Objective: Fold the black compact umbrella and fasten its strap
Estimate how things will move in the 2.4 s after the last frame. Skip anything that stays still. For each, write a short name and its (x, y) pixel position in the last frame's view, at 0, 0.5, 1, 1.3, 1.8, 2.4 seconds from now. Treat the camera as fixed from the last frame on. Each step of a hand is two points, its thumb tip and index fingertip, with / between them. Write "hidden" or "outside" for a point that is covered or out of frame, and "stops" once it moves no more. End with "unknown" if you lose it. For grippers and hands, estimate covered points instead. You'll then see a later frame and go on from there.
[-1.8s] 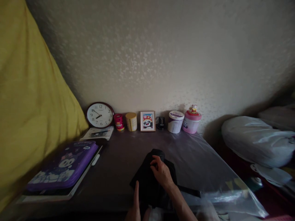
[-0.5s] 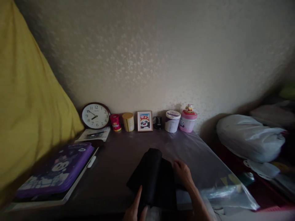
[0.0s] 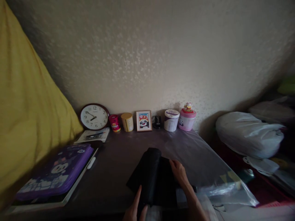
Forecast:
right hand: (170, 161)/(170, 161) (167, 158)/(166, 161) (168, 160)/(169, 163) (169, 162)/(168, 167) (163, 155)/(163, 156) (156, 161)/(154, 158)

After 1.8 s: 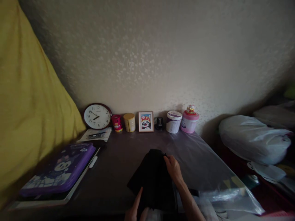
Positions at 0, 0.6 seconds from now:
right hand: (165, 157)/(165, 158) (158, 163)/(156, 159)

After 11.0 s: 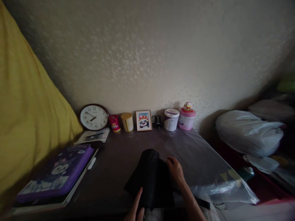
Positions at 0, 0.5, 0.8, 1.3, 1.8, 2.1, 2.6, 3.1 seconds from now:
right hand: (168, 160)/(167, 158) (168, 163)/(165, 163) (166, 163)/(165, 164) (166, 165)/(166, 165) (164, 162)/(162, 164) (159, 158)/(158, 159) (154, 165)/(153, 160) (148, 184)/(145, 180)

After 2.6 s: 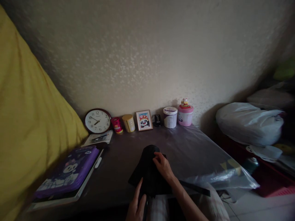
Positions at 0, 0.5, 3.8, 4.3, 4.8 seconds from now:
right hand: (155, 159)/(154, 154) (150, 175)/(147, 172) (168, 157)/(167, 161) (163, 157)/(163, 157) (151, 156)/(152, 154)

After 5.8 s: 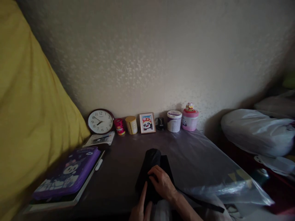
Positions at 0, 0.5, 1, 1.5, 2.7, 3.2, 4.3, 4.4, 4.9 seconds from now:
right hand: (152, 176)/(148, 174) (163, 155)/(161, 151) (168, 158)/(166, 160) (167, 159)/(166, 161) (160, 157)/(160, 157) (158, 158)/(157, 155) (156, 178)/(150, 173) (156, 176)/(150, 171) (161, 156)/(159, 151)

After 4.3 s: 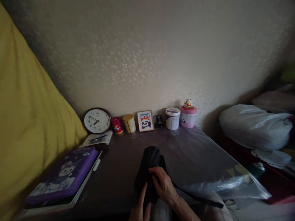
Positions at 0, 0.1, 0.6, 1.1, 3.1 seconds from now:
right hand: (155, 176)/(149, 172) (155, 175)/(149, 170) (160, 154)/(158, 149) (165, 157)/(164, 157) (167, 151)/(165, 154)

